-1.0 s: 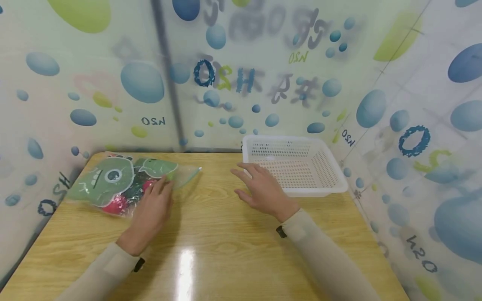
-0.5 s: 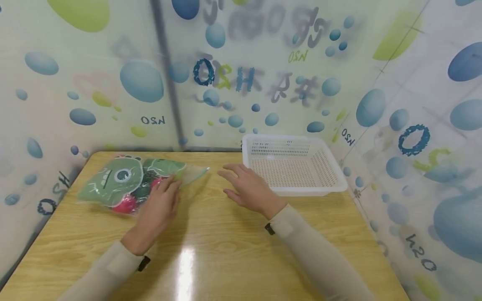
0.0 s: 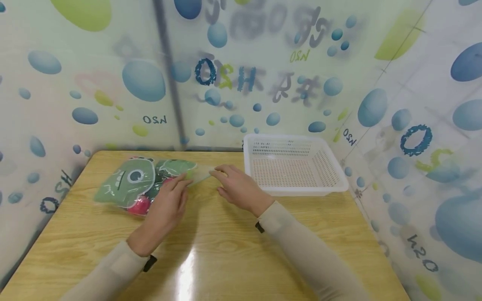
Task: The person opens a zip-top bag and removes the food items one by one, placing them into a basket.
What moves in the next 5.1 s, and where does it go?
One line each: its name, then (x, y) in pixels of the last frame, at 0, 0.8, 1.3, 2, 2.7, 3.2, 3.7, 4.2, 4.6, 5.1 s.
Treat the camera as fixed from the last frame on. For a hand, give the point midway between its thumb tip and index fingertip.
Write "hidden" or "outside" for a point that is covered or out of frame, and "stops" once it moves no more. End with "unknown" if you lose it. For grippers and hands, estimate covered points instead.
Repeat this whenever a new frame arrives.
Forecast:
clear zip-top bag with green cartoon print: (148, 184) (164, 184) (174, 181) (188, 172) (185, 175) (182, 174) (183, 174) (184, 174) (187, 172) (191, 175)
yellow-green pear: hidden hidden (213, 179) (216, 186) (217, 189) hidden hidden hidden hidden hidden
left hand: (184, 185) (198, 190) (199, 187) (199, 187) (203, 195) (217, 196) (225, 192) (211, 192) (196, 191) (176, 193)
right hand: (209, 180) (217, 179) (219, 184) (219, 192) (223, 198) (227, 197) (226, 196) (232, 194) (236, 190) (238, 183)

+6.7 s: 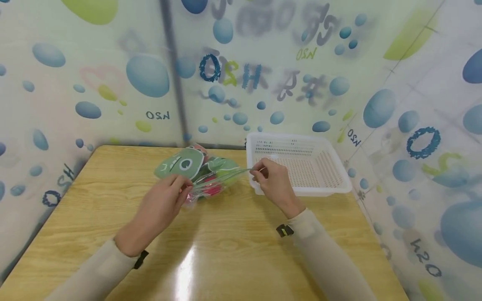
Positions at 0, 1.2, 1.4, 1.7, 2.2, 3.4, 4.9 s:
left hand: (186, 190) (200, 182) (202, 182) (202, 178) (190, 179) (198, 174) (198, 178)
right hand: (248, 172) (243, 173) (230, 186) (215, 201) (215, 205) (212, 196) (211, 194)

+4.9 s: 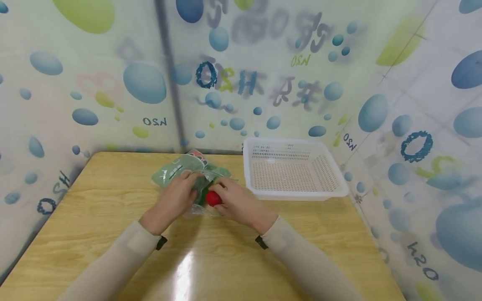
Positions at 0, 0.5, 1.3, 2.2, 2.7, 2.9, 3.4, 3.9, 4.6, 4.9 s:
small red apple: (214, 198) (243, 176) (302, 174) (301, 180) (297, 177) stops
left hand: (195, 183) (194, 186) (194, 188) (193, 188) (194, 190) (195, 190) (194, 193) (186, 192) (188, 189) (191, 189)
right hand: (208, 199) (237, 177) (298, 173) (304, 175) (286, 175) (273, 177) (234, 184) (206, 196) (207, 196) (214, 190)

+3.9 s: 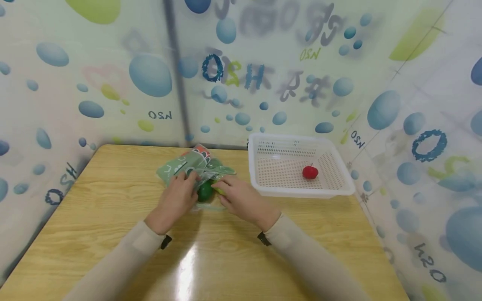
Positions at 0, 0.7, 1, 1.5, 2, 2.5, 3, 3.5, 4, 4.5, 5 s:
yellow-green pear: (219, 188) (219, 185) (219, 184) (219, 189) (220, 192) (219, 193) (221, 195) (225, 194) (231, 192) (257, 173) (284, 167)
right hand: (211, 192) (212, 191) (219, 186) (218, 186) (213, 194) (210, 193) (213, 195) (217, 195) (224, 192) (251, 174) (278, 167)

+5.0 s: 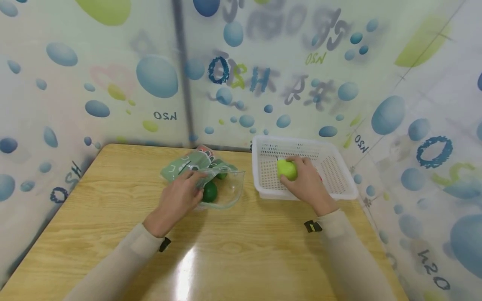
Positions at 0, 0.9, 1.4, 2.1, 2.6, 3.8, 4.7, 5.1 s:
yellow-green pear: (288, 170) (298, 178) (298, 178) (301, 179) stops
right hand: (281, 169) (291, 178) (291, 173) (275, 175) (250, 178) (212, 189) (206, 191) (206, 192)

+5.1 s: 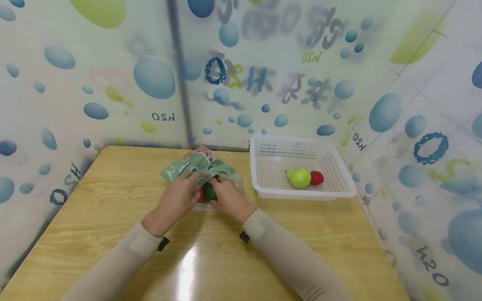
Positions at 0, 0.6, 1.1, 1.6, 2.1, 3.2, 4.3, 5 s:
dark green avocado: (210, 191) (214, 192) (215, 190) (227, 182) (248, 169) (276, 165) (279, 174) (281, 182)
right hand: (204, 192) (208, 192) (209, 189) (219, 181) (240, 169) (270, 165) (275, 176) (274, 175)

